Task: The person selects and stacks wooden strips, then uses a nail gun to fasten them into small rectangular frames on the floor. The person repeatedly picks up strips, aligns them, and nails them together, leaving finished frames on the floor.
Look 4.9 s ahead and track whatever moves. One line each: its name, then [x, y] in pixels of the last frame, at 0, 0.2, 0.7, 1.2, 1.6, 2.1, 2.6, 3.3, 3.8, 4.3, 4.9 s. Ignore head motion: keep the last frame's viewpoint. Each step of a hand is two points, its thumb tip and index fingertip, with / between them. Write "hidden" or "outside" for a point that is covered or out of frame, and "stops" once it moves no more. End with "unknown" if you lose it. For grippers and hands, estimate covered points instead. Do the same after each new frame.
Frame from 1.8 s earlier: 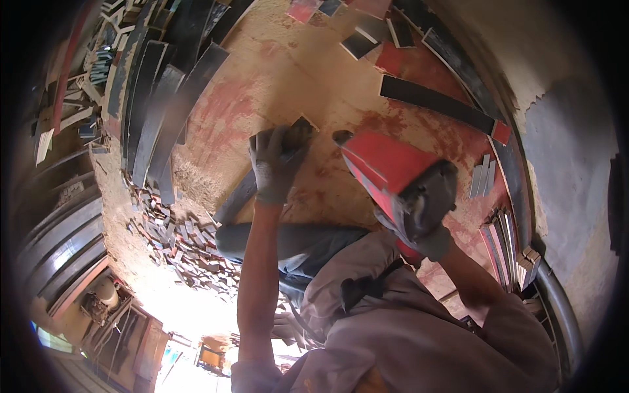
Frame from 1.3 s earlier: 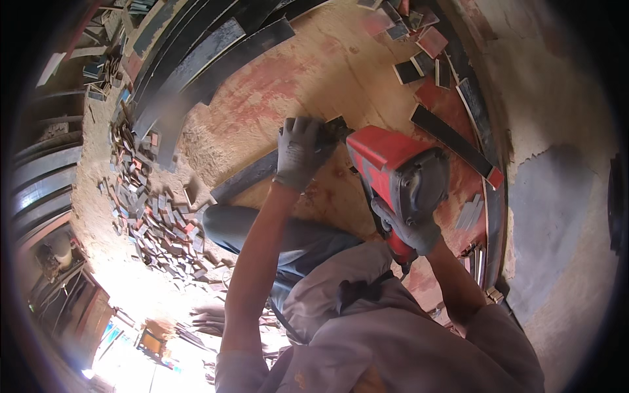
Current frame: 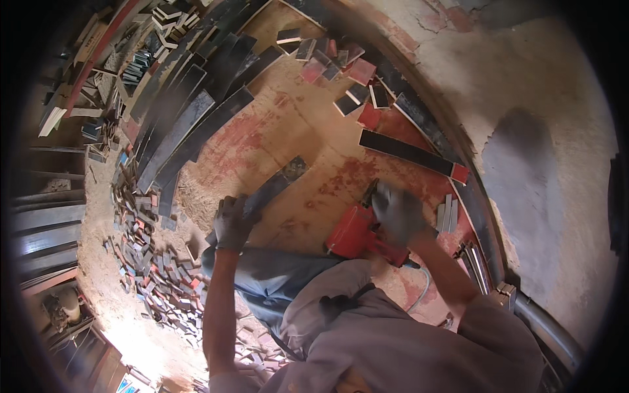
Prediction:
red pneumatic nail gun: [362, 232] [362, 232] [362, 232] [362, 232] [362, 232] [362, 232] [355, 236] [379, 233] [365, 194] [366, 193] [360, 221]
dark wooden strip: [197, 140] [197, 140] [197, 140] [250, 162] [255, 210] [254, 213] [257, 208] [261, 205] [257, 207] [256, 209] [280, 191]
small red wooden block: [370, 116] [370, 116] [364, 115] [360, 152] [315, 164] stops
left hand: [256, 217]/[246, 198] [244, 228]/[235, 213] [203, 202]/[182, 184] [255, 168]/[251, 142] [309, 193]/[290, 162] [310, 181]/[298, 159] [308, 181]/[296, 160] [308, 181]/[298, 161] [314, 181]/[299, 159] [315, 179]/[302, 158] [287, 198]/[278, 181]
right hand: [374, 197]/[384, 190] [362, 119]/[388, 110] [355, 109]/[390, 93] [369, 151]/[368, 149] [323, 162]/[325, 158] [370, 209]/[377, 193] [361, 256]/[379, 225] [368, 266]/[365, 245] [353, 222]/[354, 226] [356, 229]/[355, 222] [364, 241]/[376, 212]

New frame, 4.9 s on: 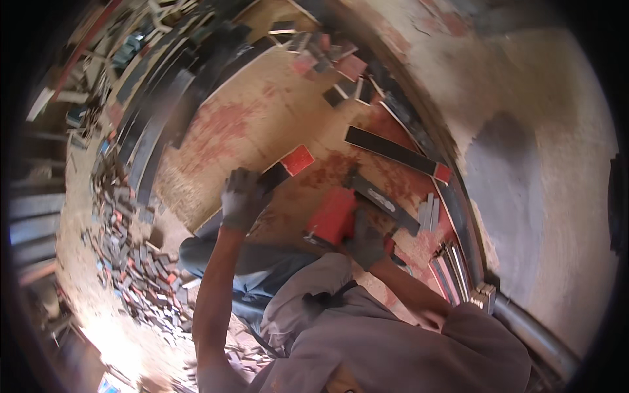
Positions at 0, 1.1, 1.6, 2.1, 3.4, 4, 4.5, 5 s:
red pneumatic nail gun: [342, 216] [339, 223] [339, 223] [339, 223] [354, 187] [335, 169] [342, 179] [334, 225]
dark wooden strip: [263, 183] [394, 174] stops
dark wooden strip: [203, 86] [202, 81] [240, 177] [221, 202] [224, 200] [229, 203] [229, 202] [164, 242]
small dark wooden block: [346, 87] [346, 88] [314, 142] [276, 153] [281, 153] [284, 152] [285, 151] [173, 187]
left hand: [269, 191]/[260, 173] [186, 135]/[176, 123] [206, 220]/[202, 210] [281, 172]/[263, 144] [284, 163]/[271, 151] [286, 163]/[277, 149] [285, 164]/[272, 150] [182, 210]/[169, 198]
right hand: [345, 237]/[358, 208] [354, 105]/[349, 88] [308, 135]/[313, 125] [305, 159]/[313, 151] [339, 225]/[341, 206] [327, 202]/[328, 197] [340, 208]/[334, 196] [346, 215]/[351, 203]

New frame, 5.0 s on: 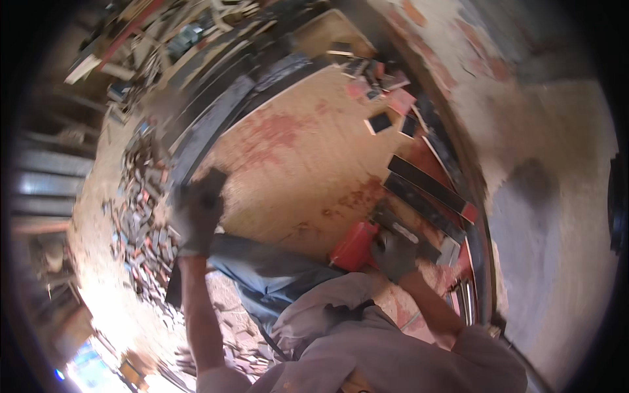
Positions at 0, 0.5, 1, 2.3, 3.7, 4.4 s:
red pneumatic nail gun: [362, 246] [364, 250] [364, 250] [390, 250] [374, 244] [355, 251]
gray wooden strip: [208, 128] [207, 126] [289, 196] [267, 202] [292, 193] [191, 234]
small black wooden block: [378, 123] [371, 127] [331, 180] [326, 180] [330, 179] [204, 202]
left hand: [218, 204]/[207, 190] [215, 141]/[201, 119] [290, 210]/[279, 177] [322, 193]/[317, 173] [298, 200]/[287, 178] [201, 245]/[184, 232]
right hand: [374, 238]/[380, 227] [370, 135]/[365, 125] [335, 193]/[327, 176] [371, 277]/[382, 248] [373, 259]/[383, 235] [404, 118]/[419, 114]

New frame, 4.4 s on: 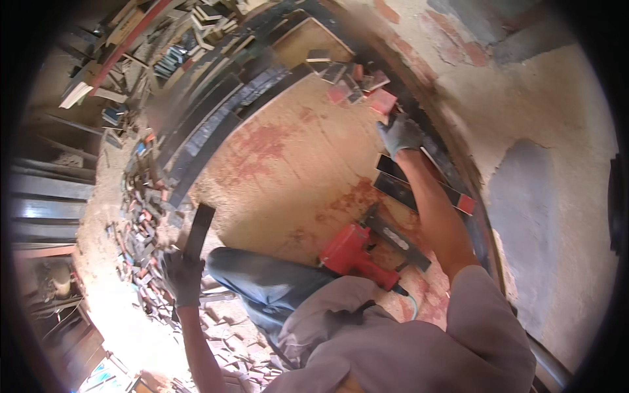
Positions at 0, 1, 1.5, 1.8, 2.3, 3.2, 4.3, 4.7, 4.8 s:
red pneumatic nail gun: [356, 253] [356, 253] [356, 253] [350, 257] [390, 246] [372, 214] [393, 247] [390, 254] [396, 256]
black wooden strip: hidden [292, 202] [253, 222] [256, 222] [255, 225] [267, 221] [276, 207] stops
small black wooden block: [393, 120] [326, 186] [321, 188] [322, 187] [322, 188] [327, 186] [322, 185] stops
left hand: [204, 258]/[186, 246] [304, 209]/[294, 184] [319, 200]/[311, 181] [318, 199]/[312, 182] [318, 199]/[311, 186] [324, 196]/[316, 183] [345, 306]/[345, 305] [349, 347]/[347, 344] [354, 350]/[349, 346]
right hand: [391, 118]/[406, 112] [339, 186]/[338, 185] [373, 263]/[383, 239] [361, 276]/[378, 246] [374, 269]/[380, 250] [358, 242]/[359, 229] [388, 253]/[388, 258] [403, 253]/[399, 262] [437, 254]/[437, 257]

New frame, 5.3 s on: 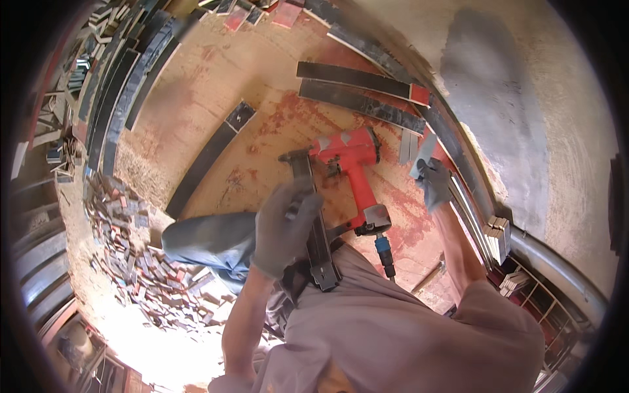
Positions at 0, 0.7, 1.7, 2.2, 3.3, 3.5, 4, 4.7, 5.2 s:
red pneumatic nail gun: [346, 167] [346, 167] [348, 164] [346, 163] [368, 122] [375, 110] [378, 89] [344, 163] [335, 148]
black wooden strip: [206, 159] [206, 159] [206, 159] [206, 159] [206, 159] [206, 159] [206, 159] [195, 179] [199, 177]
long silver strip of nails: [424, 155] [326, 222] [327, 219] [316, 224] [310, 175] [312, 163] [297, 142] hidden hidden
short silver strip of nails: hidden [241, 189] [308, 172] [307, 173] [324, 113] [327, 96] [314, 76] hidden hidden
left hand: [317, 198]/[313, 188] [261, 182]/[262, 174] [310, 200]/[302, 186] [310, 212]/[311, 200] [323, 235]/[291, 193] [314, 228]/[287, 181] [319, 174]/[285, 150] [251, 134]/[229, 115] [252, 131]/[238, 119]
right hand: [414, 163]/[414, 162] [348, 231]/[341, 218] [340, 228]/[340, 215] [363, 189]/[365, 180] [381, 133]/[382, 144] [391, 121]/[391, 131] [371, 116]/[371, 123] [334, 197]/[325, 176] [322, 180]/[318, 166]

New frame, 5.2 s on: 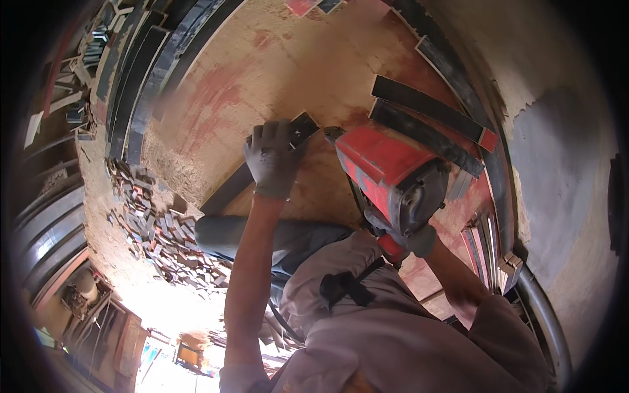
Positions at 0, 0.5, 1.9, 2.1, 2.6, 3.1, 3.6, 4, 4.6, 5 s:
red pneumatic nail gun: [391, 182] [379, 168] [346, 196] [338, 215] stops
black wooden strip: [239, 182] [241, 181] [261, 161] [260, 165] [261, 162] [255, 178] [190, 271] hidden hidden hidden
small black wooden block: [301, 129] [305, 127] [306, 125] [298, 132] [244, 179] [206, 217] [181, 244] hidden hidden hidden
small pinkish-red wooden block: [301, 6] [301, 6] [301, 6] [301, 6] [301, 6] [301, 6] [303, 2] [293, 75] [327, 145] [329, 167]
left hand: [304, 141]/[289, 125] [306, 137]/[293, 128] [263, 177]/[250, 163] [265, 177]/[251, 163] [265, 175]/[249, 158] [233, 193]/[229, 189] [196, 281]/[170, 280] [158, 112]/[118, 100] [228, 92]/[205, 64] [210, 67]/[180, 45]
right hand: [372, 213]/[369, 194] [361, 196]/[361, 181] [359, 213]/[369, 177] [311, 164]/[296, 127] [298, 147]/[286, 130] [299, 156]/[282, 138] [317, 9]/outside [308, 88]/[304, 58] [325, 163]/[323, 131] [327, 181]/[333, 151]

